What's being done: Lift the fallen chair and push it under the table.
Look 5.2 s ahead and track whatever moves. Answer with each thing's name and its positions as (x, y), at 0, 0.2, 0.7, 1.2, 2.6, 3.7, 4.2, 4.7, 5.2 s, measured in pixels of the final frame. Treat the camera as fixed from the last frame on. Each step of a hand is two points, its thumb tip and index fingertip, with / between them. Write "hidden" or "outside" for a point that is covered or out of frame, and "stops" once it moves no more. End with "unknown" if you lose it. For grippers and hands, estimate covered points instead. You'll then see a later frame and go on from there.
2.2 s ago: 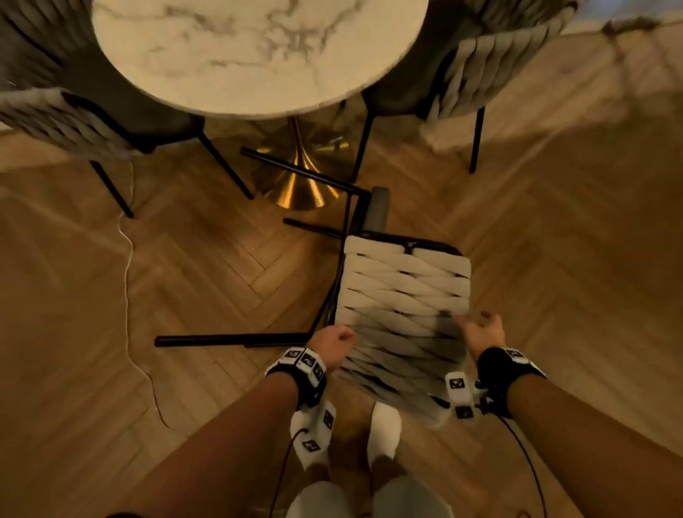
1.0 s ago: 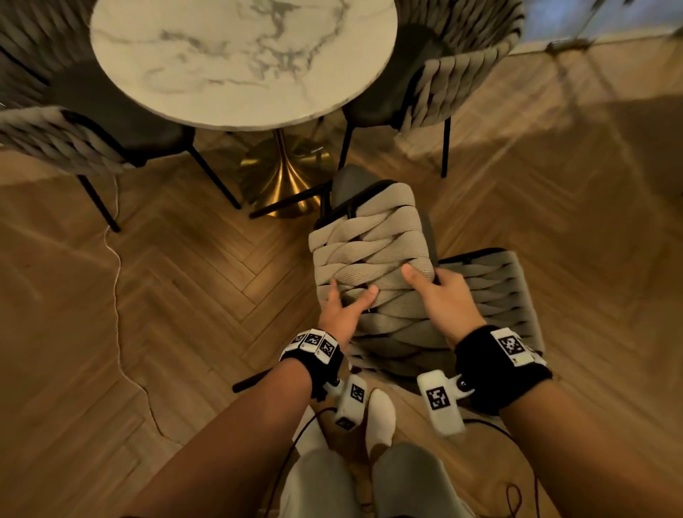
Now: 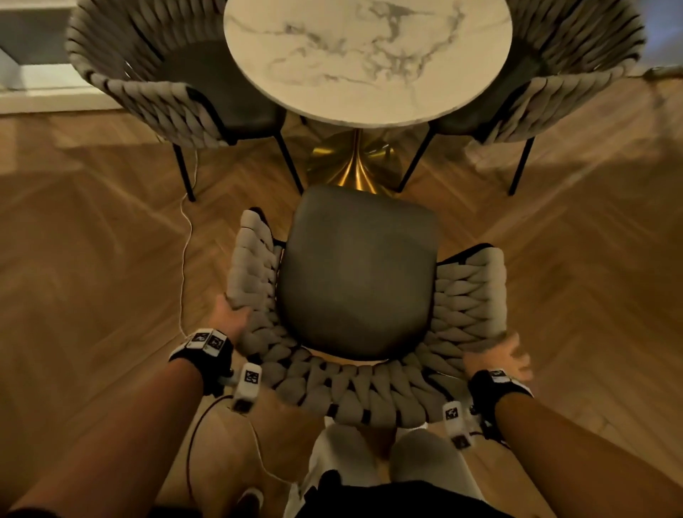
grey woven chair: (361, 304) (354, 305) (366, 290) (374, 261) (373, 239) stops
left hand: (251, 309)/(236, 305) (240, 307)/(225, 301) (264, 286)/(249, 282) (285, 256)/(268, 253) (295, 232)/(278, 241) (283, 232)/(266, 238) (288, 234)/(272, 240) (280, 226)/(264, 233) (285, 229)/(268, 235)
right hand: (463, 355)/(513, 343) (455, 352)/(462, 368) (474, 314)/(487, 338) (498, 253)/(504, 270) (493, 216)/(503, 232) (476, 226)/(494, 242) (477, 225)/(495, 239) (472, 227)/(493, 240) (477, 224)/(499, 237)

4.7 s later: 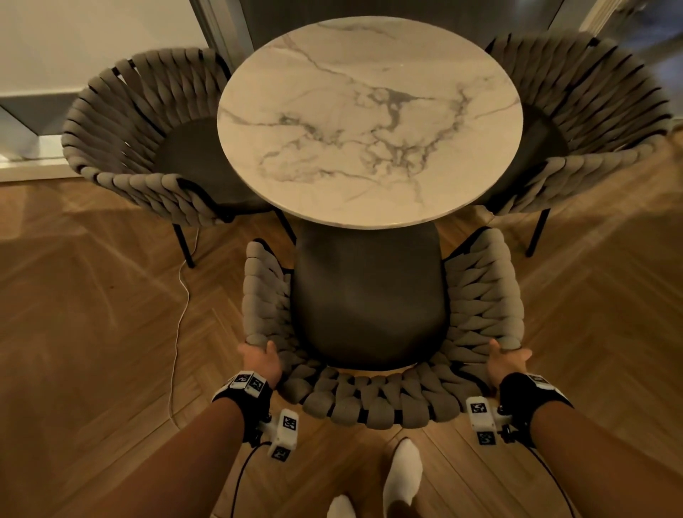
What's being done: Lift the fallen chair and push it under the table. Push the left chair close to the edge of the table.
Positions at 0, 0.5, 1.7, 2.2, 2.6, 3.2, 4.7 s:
grey woven chair: (173, 147) (173, 147) (173, 147) (173, 147) (173, 147) (171, 131) (164, 129)
left hand: (266, 344)/(249, 349) (272, 348)/(253, 352) (194, 334)/(202, 339) (62, 258)/(74, 262) (83, 206)/(91, 210) (124, 177)/(124, 167) (106, 170)/(100, 159)
right hand: (493, 343)/(518, 356) (498, 340)/(525, 353) (365, 302)/(359, 303) (209, 241)/(202, 243) (170, 195)/(172, 196) (163, 179)/(181, 181) (159, 175)/(181, 173)

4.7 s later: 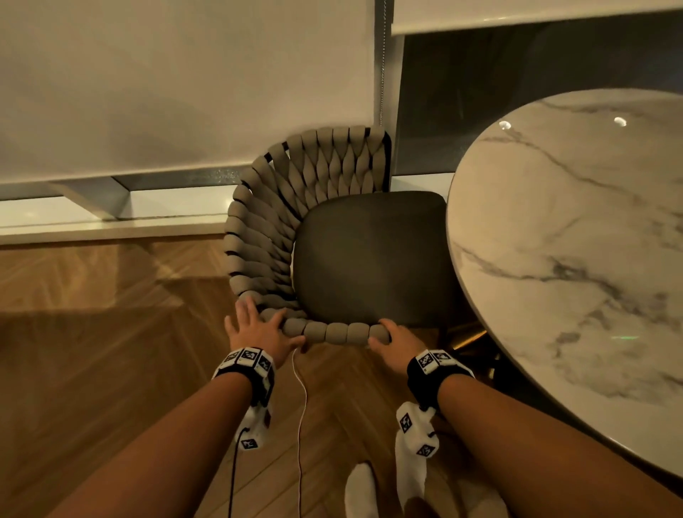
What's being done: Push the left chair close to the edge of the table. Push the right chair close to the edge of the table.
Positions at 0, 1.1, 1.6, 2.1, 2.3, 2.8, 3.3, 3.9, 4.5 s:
left hand: (305, 333)/(284, 306) (295, 326)/(280, 303) (295, 331)/(281, 307) (295, 330)/(281, 305) (295, 333)/(282, 309) (291, 345)/(282, 315) unknown
right hand: (370, 337)/(381, 319) (367, 333)/(378, 323) (368, 335)/(377, 323) (368, 334)/(377, 322) (368, 336)/(378, 323) (378, 350)/(387, 326) unknown

